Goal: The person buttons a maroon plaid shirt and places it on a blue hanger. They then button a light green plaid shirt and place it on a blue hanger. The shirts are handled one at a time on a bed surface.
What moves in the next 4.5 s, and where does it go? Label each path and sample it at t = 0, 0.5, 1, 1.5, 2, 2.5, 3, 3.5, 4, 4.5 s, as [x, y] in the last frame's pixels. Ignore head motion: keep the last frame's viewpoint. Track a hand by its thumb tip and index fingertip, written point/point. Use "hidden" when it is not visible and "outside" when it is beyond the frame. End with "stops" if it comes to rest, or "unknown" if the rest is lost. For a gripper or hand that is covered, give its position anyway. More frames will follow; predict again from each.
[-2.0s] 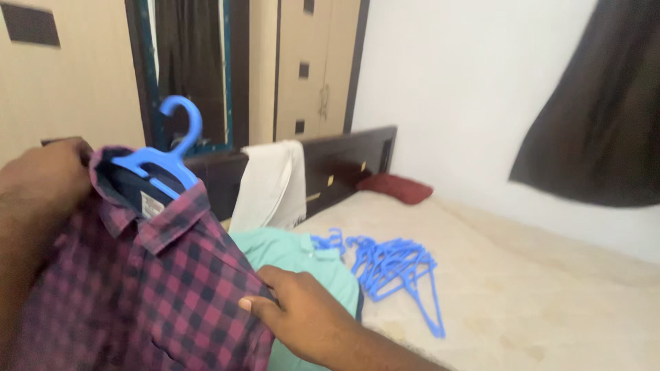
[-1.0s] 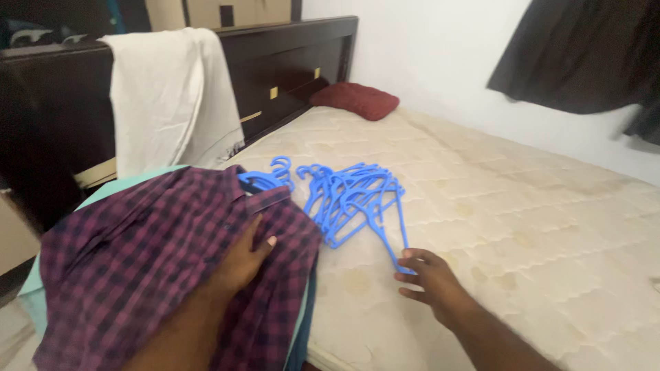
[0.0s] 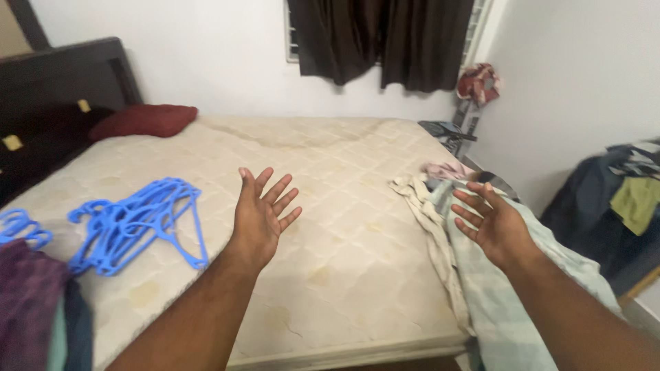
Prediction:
light green plaid shirt: [510, 299] [510, 299] [529, 282] [531, 281] [526, 274] [558, 303] [539, 304] [431, 233] [385, 234] [321, 190]
left hand: [242, 169]/[270, 168] [374, 198]/[382, 208] [420, 222]/[423, 231] [402, 234]/[406, 241] [404, 238]/[407, 244] [459, 291]/[447, 291] [464, 265]/[461, 266] [375, 160]/[385, 154] [371, 196]/[347, 179] [261, 99]/[249, 72]
right hand: [487, 187]/[469, 188] [530, 258]/[530, 257] [517, 201]/[524, 187] [523, 196]/[527, 197] [532, 204]/[536, 203] [463, 307]/[468, 310] [506, 240]/[507, 259] [495, 245]/[490, 223] [385, 174]/[381, 173] [356, 77]/[348, 64]

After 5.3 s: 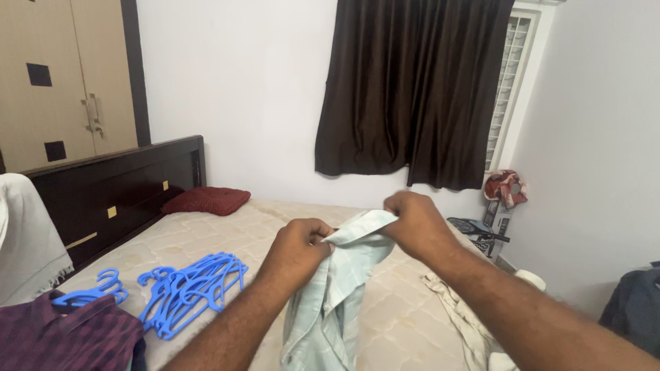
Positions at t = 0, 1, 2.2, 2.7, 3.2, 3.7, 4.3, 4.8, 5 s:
light green plaid shirt: [330, 299] [333, 277] [331, 275] [340, 197] [348, 315] [349, 328] stops
blue plastic hanger: [219, 283] [219, 283] [219, 283] [219, 283] [219, 283] [219, 283] [216, 301] [301, 324] outside
left hand: [329, 245]/[330, 239] [247, 228]/[250, 210] [250, 205]/[242, 203] [256, 222]/[255, 223] outside outside [235, 329]/[220, 338] [351, 366]/[351, 365] outside
right hand: [379, 226]/[388, 222] [420, 221]/[423, 211] [434, 212]/[435, 212] [423, 215]/[414, 208] outside outside [443, 370]/[462, 358] outside outside/[446, 361]

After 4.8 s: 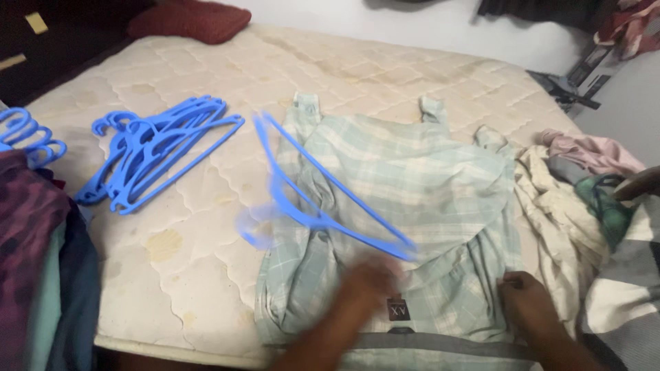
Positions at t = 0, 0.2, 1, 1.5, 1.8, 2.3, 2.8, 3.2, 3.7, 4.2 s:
light green plaid shirt: [392, 227] [392, 227] [392, 223] [387, 226] [385, 225] [377, 223] [387, 220] [383, 222] stops
blue plastic hanger: [320, 206] [403, 285] [379, 293] [360, 311] [361, 306] [355, 308] [371, 283] [371, 283] [370, 279] [372, 292]
left hand: [384, 269]/[384, 267] [416, 343]/[416, 331] [281, 256]/[283, 255] [273, 262]/[279, 260] [268, 278]/[267, 266] [308, 246]/[289, 214] [277, 231]/[271, 225] [271, 235]/[254, 220] [271, 225]/[259, 226] [245, 232]/[237, 238]
right hand: [500, 283]/[502, 283] [502, 285]/[507, 272] [401, 336]/[381, 299] [389, 351]/[367, 325] [379, 336]/[360, 316] [430, 287]/[427, 273] [512, 267]/[525, 272] [511, 281]/[530, 264] [407, 281]/[413, 250] [412, 294]/[416, 264]

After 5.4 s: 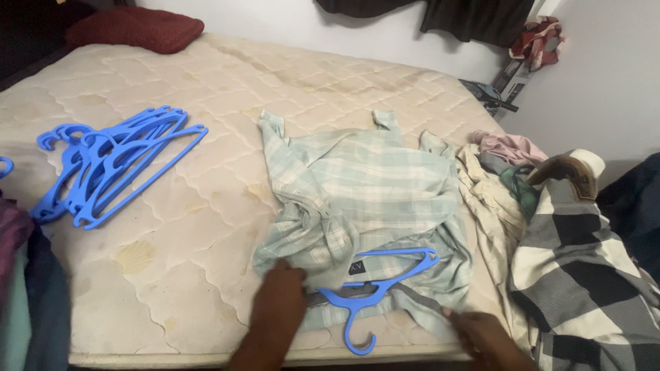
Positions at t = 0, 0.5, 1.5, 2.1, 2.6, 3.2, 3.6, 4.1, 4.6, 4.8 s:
light green plaid shirt: [366, 211] [358, 213] [355, 209] [357, 213] [354, 210] [353, 209] [352, 214] [355, 220] [355, 216] [354, 223]
blue plastic hanger: [366, 286] [366, 286] [366, 286] [366, 286] [348, 295] [357, 294] [358, 291] [359, 298] stops
left hand: [302, 288]/[304, 283] [331, 264]/[324, 276] [323, 240]/[332, 254] [338, 263]/[340, 269] [315, 252]/[311, 255] [315, 245]/[315, 249] [340, 266]/[334, 274] [321, 275]/[317, 273] [255, 291]/[255, 272] [277, 305]/[283, 281]
right hand: [452, 313]/[461, 329] [410, 267]/[417, 257] [374, 278]/[374, 267] [364, 287]/[363, 279] [356, 312]/[353, 297] [370, 308]/[354, 301] [375, 303]/[368, 291] [397, 279]/[402, 266] [425, 299]/[439, 281] [424, 308]/[438, 278]

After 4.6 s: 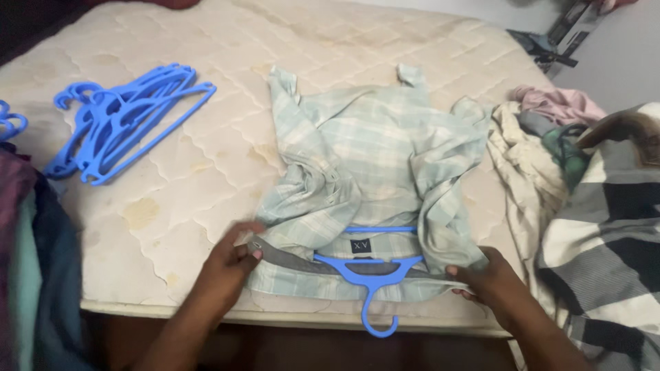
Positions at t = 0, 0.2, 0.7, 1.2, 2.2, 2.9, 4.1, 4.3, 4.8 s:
left hand: [263, 257]/[264, 238] [284, 271]/[291, 248] [274, 286]/[296, 269] [257, 256]/[263, 245] [276, 253]/[273, 264] [363, 259]/[360, 252] [363, 260]/[359, 254] [361, 259]/[359, 256] [366, 264]/[364, 257]
right hand: [447, 271]/[465, 252] [446, 280]/[464, 249] [441, 280]/[441, 248] [461, 265]/[463, 257] [462, 267]/[465, 282] [397, 259]/[393, 249] [380, 270]/[371, 257] stops

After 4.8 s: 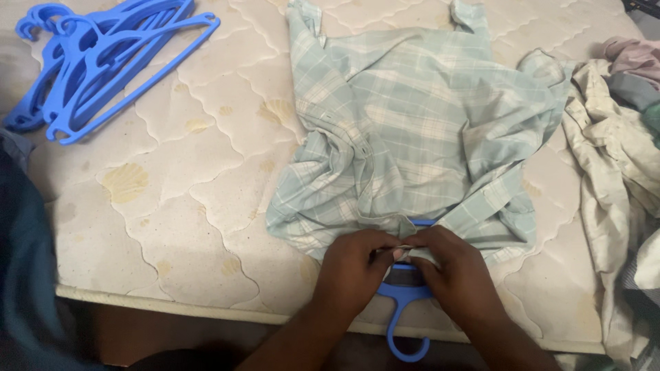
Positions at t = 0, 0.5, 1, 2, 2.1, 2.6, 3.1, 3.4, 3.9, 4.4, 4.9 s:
light green plaid shirt: [407, 142] [410, 141] [407, 141] [407, 144] [408, 144] [409, 144] [407, 145] [413, 152] [409, 170] [407, 169] [398, 173]
left hand: [401, 253]/[398, 244] [401, 250]/[399, 247] [402, 265]/[403, 252] [395, 266]/[400, 255] [392, 264]/[398, 254] [396, 262]/[401, 252] [388, 253]/[387, 245] [398, 258]/[397, 250] [400, 271]/[400, 263] [416, 260]/[392, 263] [388, 257]/[376, 233]
right hand: [413, 261]/[409, 241] [412, 260]/[416, 248] [411, 265]/[420, 250] [413, 266]/[416, 258] [414, 266]/[416, 259] [414, 263]/[413, 248] [418, 264]/[429, 252] [398, 313]/[395, 287] [431, 293]/[426, 285] [437, 260]/[437, 248] [396, 248]/[390, 235]

